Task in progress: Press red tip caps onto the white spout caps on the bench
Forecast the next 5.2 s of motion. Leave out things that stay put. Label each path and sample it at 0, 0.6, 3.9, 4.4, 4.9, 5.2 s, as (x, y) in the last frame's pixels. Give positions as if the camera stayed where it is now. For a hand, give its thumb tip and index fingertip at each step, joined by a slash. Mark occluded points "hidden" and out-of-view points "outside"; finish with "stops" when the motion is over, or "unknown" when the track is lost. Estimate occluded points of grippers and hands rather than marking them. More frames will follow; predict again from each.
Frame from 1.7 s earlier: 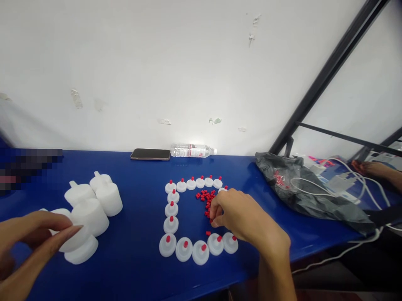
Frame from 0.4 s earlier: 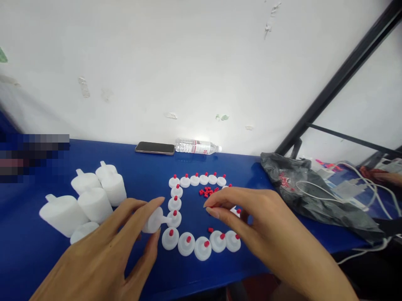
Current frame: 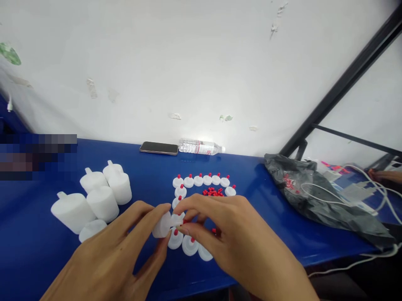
white spout cap: (92, 230) (92, 230) hidden hidden hidden (165, 220)
red tip cap: hidden hidden (215, 230) (205, 220) (188, 203) (173, 217)
right hand: (177, 227)/(167, 219) (176, 223)/(167, 215) (225, 220)/(220, 224) (218, 218)/(220, 229) (191, 208)/(184, 207) (170, 217)/(161, 221)

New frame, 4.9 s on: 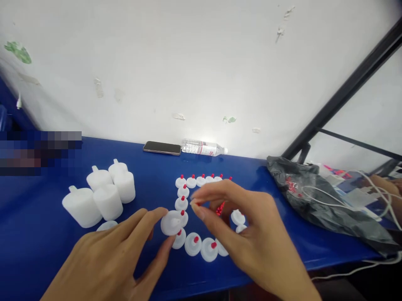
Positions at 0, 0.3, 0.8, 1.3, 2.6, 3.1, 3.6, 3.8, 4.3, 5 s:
white spout cap: hidden (169, 219) (179, 226) (168, 213) (167, 198) (162, 184) stops
white spout cap: (107, 226) (107, 226) (107, 226) (107, 226) (107, 226) (130, 217) (151, 209) (159, 206) (164, 205) (175, 210)
red tip cap: (194, 203) (178, 216) (181, 215) (187, 209) hidden (162, 177) stops
red tip cap: hidden hidden hidden hidden hidden hidden hidden hidden (208, 185) (192, 199)
right hand: (197, 208)/(190, 206) (175, 216)/(167, 220) (177, 216)/(172, 218) (184, 210)/(179, 212) (161, 190)/(180, 199) (211, 182)/(208, 187) (214, 190)/(207, 194) (212, 191)/(207, 194) (210, 185)/(209, 190) (181, 214)/(184, 202)

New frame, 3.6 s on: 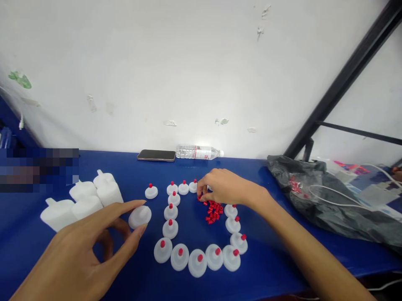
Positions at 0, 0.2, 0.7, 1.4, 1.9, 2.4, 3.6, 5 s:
white spout cap: (134, 219) (142, 216) (145, 215) (152, 220) (153, 223) (146, 218) (141, 229) (125, 183)
red tip cap: hidden hidden (199, 190) (170, 207) (169, 211) (164, 207) (157, 223) (123, 177)
right hand: (207, 196)/(200, 200) (205, 196)/(201, 200) (202, 190)/(201, 196) (159, 224)/(164, 211) (152, 236)/(172, 214) (161, 207)/(157, 214) (166, 214)/(165, 211) (188, 188)/(190, 193)

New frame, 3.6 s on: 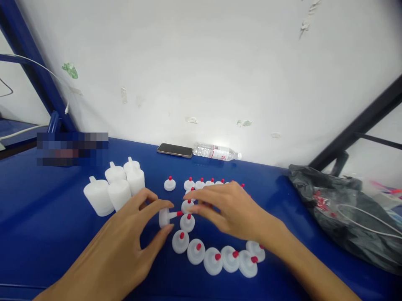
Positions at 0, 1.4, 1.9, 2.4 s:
white spout cap: (165, 217) (148, 173) stops
red tip cap: (180, 214) (147, 166) stops
right hand: (188, 207)/(185, 204) (208, 186)/(208, 191) (220, 192)/(220, 196) (224, 202)/(219, 207)

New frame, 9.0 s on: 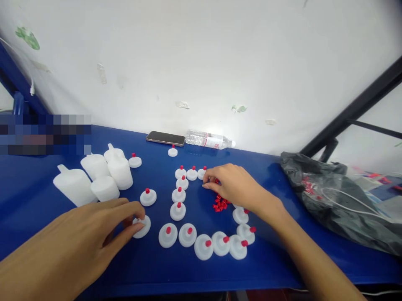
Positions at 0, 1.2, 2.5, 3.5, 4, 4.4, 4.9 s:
white spout cap: hidden (158, 202) hidden (169, 177) stops
white spout cap: (104, 185) (104, 185) (104, 185) (104, 185) (104, 185) (124, 199) (143, 212)
red tip cap: hidden (177, 197) hidden (169, 170) stops
right hand: (206, 183)/(206, 186) (169, 200)/(173, 201) (190, 180)/(203, 202) (186, 187)/(202, 205) (202, 167)/(217, 186) (215, 186)/(215, 190) (213, 206)/(216, 210)

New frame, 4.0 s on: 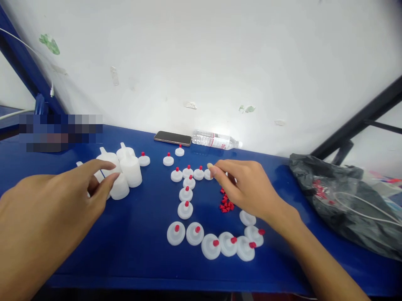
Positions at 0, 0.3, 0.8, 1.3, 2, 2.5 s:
white spout cap: (117, 181) (135, 195) (151, 209) (166, 205) (170, 208) (170, 217)
red tip cap: hidden hidden hidden (196, 197) (189, 207) (188, 208)
right hand: (211, 166)/(225, 186) (222, 186)/(222, 191) (220, 206)/(223, 210) (193, 201)/(194, 198) (180, 212)/(184, 214) (199, 205)/(178, 217)

